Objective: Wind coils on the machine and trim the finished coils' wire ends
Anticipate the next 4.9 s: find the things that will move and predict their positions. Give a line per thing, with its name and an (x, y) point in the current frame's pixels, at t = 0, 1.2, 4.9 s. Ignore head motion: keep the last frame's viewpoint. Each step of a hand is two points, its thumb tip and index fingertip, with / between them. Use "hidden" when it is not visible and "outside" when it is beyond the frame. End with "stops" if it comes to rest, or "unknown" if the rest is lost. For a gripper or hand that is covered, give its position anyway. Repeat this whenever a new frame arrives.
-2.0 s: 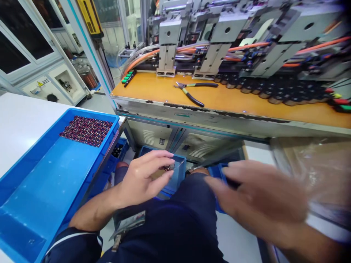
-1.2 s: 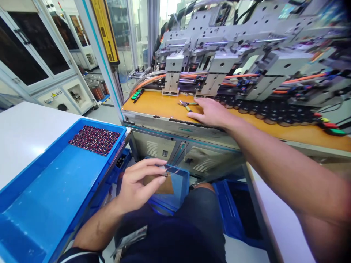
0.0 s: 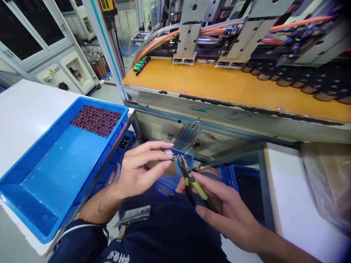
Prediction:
black and green cutting pliers: (193, 186) (196, 188) (166, 60)
left hand: (167, 164)/(175, 157) (166, 172)/(155, 162) outside
right hand: (196, 205)/(188, 172) (203, 210)/(192, 176) outside

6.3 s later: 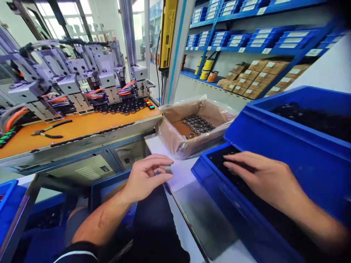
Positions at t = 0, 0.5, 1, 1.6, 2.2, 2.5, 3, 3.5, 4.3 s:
silver metal stator core: (168, 169) (177, 188) (184, 194) (183, 192) (185, 188) (188, 190) (186, 190) (186, 193) (179, 197)
black plastic end cap: hidden (189, 194) (190, 196) (189, 194) (194, 193) (195, 193) (192, 194) (191, 195) (180, 193)
left hand: (174, 178)/(174, 163) (183, 202)/(180, 187) (191, 214)/(185, 188) (191, 213)/(184, 184) (194, 204)/(186, 179) (197, 211)/(192, 182) (194, 209)/(188, 181) (193, 215)/(188, 185) (183, 202)/(181, 192)
right hand: (226, 161)/(221, 160) (197, 192)/(186, 189) (195, 193)/(191, 192) (191, 199)/(187, 190) (203, 195)/(197, 190) (200, 194)/(196, 191) (196, 200)/(192, 191) (196, 201)/(191, 193) (201, 197)/(199, 178)

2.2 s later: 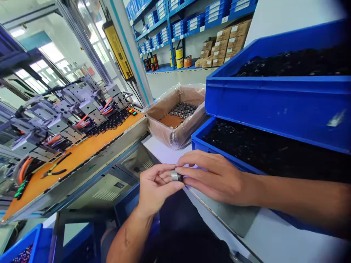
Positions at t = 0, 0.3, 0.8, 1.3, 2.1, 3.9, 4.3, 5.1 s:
silver metal stator core: (174, 176) (176, 177) (175, 177) (176, 180) (171, 186) (151, 167) (181, 167) (176, 175)
black plastic end cap: (180, 178) (181, 177) (179, 179) (179, 180) (171, 183) (154, 166) (177, 168) (172, 176)
black plastic end cap with pins: hidden hidden hidden hidden hidden hidden (186, 167) (179, 175)
left hand: (185, 187)/(174, 168) (189, 193)/(177, 168) (185, 192)/(176, 169) (186, 198)/(176, 172) (176, 189)/(170, 181) (159, 171)/(156, 160) (195, 180)/(186, 159) (187, 188)/(179, 166)
right hand: (187, 176)/(178, 174) (187, 177)/(177, 175) (185, 183)/(174, 176) (185, 184)/(177, 178) (189, 179)/(179, 162) unknown

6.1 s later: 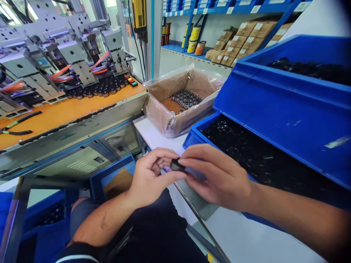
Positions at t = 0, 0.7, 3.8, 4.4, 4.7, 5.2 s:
silver metal stator core: hidden hidden hidden (166, 133) (159, 155) (168, 166)
left hand: (187, 178)/(178, 159) (179, 173)/(182, 156) (194, 107)/(192, 106) (172, 138)/(171, 125) (167, 163)/(165, 148) (177, 181)/(172, 158)
right hand: (184, 170)/(179, 165) (186, 169)/(181, 162) (231, 150)/(225, 150) (236, 142)/(230, 146) (212, 126)/(207, 125) (187, 162)/(180, 162)

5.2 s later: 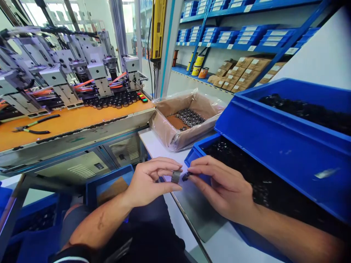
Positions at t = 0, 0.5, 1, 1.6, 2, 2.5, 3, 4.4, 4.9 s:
silver metal stator core: (175, 177) (177, 175) (182, 174) (182, 175) (182, 175) (182, 175) (182, 177) (158, 167) (161, 166)
black plastic end cap: (185, 177) (187, 177) (187, 175) (188, 177) (188, 177) (188, 177) (187, 180) (155, 167) (158, 166)
left hand: (183, 191)/(180, 169) (185, 190)/(180, 168) (192, 192)/(185, 166) (192, 197)/(186, 168) (193, 199)/(185, 169) (193, 193)/(186, 168) (193, 194)/(187, 169) (171, 178)/(165, 161) (170, 176)/(167, 160)
right hand: (193, 175)/(188, 174) (195, 173)/(189, 172) (194, 176)/(186, 169) (192, 181)/(187, 172) (192, 180)/(187, 174) (192, 180)/(188, 174) (191, 183)/(187, 177) unknown

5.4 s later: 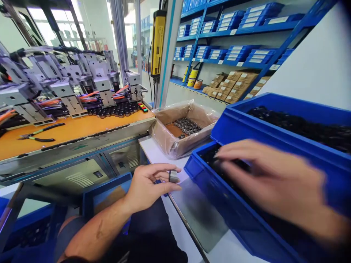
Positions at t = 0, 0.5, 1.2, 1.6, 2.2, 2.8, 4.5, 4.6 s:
silver metal stator core: (173, 177) (185, 180) (183, 182) (189, 186) (190, 184) (188, 181) hidden hidden
black plastic end cap: (169, 176) (181, 180) (179, 181) (188, 189) (189, 187) (188, 185) hidden hidden
black plastic end cap with pins: (218, 164) (191, 181) (188, 184) (190, 181) (189, 179) (189, 177) hidden hidden
left hand: (184, 191)/(178, 170) (195, 199)/(189, 173) (194, 203)/(189, 175) (200, 201)/(193, 176) (185, 184)/(191, 168) (187, 185)/(188, 173) (194, 128)/(191, 125) unknown
right hand: (214, 166)/(209, 165) (197, 186)/(192, 177) (194, 189)/(190, 183) (197, 189)/(192, 182) (195, 186)/(193, 180) (193, 184)/(192, 178) unknown

